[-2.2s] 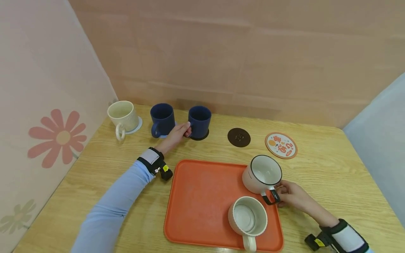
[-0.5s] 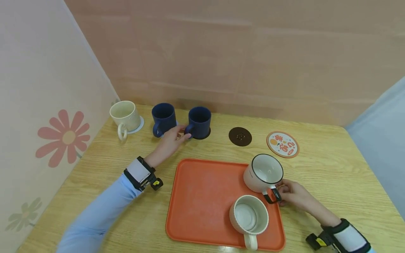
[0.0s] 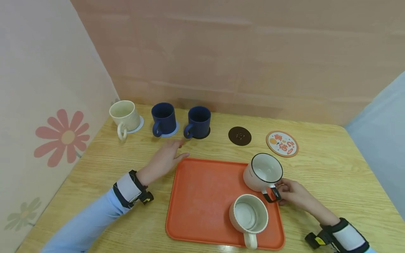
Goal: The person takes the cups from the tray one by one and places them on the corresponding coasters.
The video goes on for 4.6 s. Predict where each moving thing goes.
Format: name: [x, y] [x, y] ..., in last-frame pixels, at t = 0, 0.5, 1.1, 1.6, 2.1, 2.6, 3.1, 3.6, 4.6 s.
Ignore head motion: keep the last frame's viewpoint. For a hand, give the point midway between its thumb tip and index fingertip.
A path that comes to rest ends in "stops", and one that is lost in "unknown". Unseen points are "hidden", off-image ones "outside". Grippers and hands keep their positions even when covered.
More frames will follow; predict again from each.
left hand: [188, 151] [183, 171] [181, 180] stops
right hand: [279, 193] [279, 193] [279, 193] [278, 194] [282, 191] [283, 186] [279, 189] [275, 193] [280, 192]

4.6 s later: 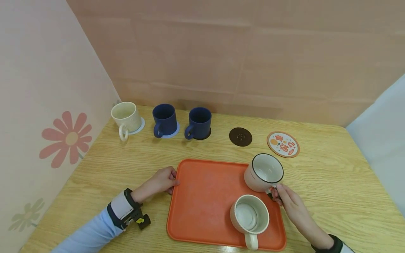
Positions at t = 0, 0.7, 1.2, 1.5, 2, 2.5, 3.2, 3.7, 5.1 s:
white mug with black rim and handle: [264, 173] [264, 173] [263, 171] [265, 165] [265, 155] [265, 146] [261, 137] [257, 132] [247, 127]
right hand: [281, 193] [285, 191] [286, 190] [290, 184] [292, 171] [292, 159] [286, 147] [281, 140] [266, 133]

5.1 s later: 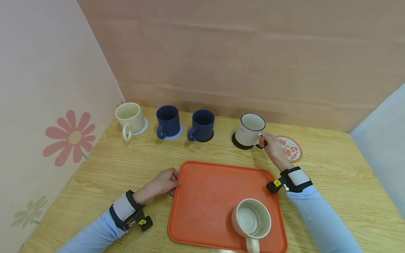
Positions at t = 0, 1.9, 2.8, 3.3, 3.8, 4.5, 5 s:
right hand: [269, 136] [273, 139] [278, 167] [280, 185] [281, 194] [285, 217] [282, 237]

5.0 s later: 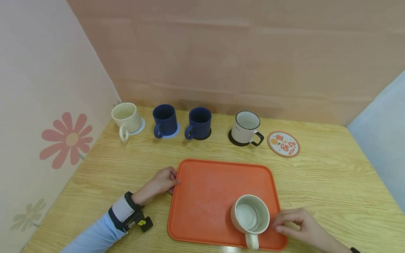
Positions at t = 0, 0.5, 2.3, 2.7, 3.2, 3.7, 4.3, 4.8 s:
wide cream mug: [250, 215] [250, 215] [250, 216] [251, 216] [250, 214] [251, 211] [248, 203] [250, 200]
right hand: [280, 233] [274, 242] outside outside [264, 252] [266, 247] [268, 232] [271, 219]

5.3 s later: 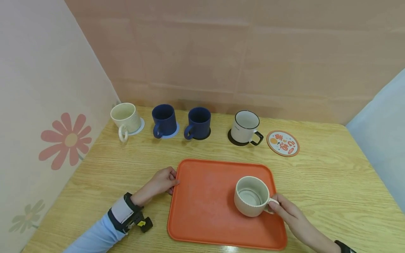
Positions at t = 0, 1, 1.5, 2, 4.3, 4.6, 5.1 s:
wide cream mug: [252, 196] [266, 173] [273, 161] [287, 148] hidden [292, 134] [290, 135]

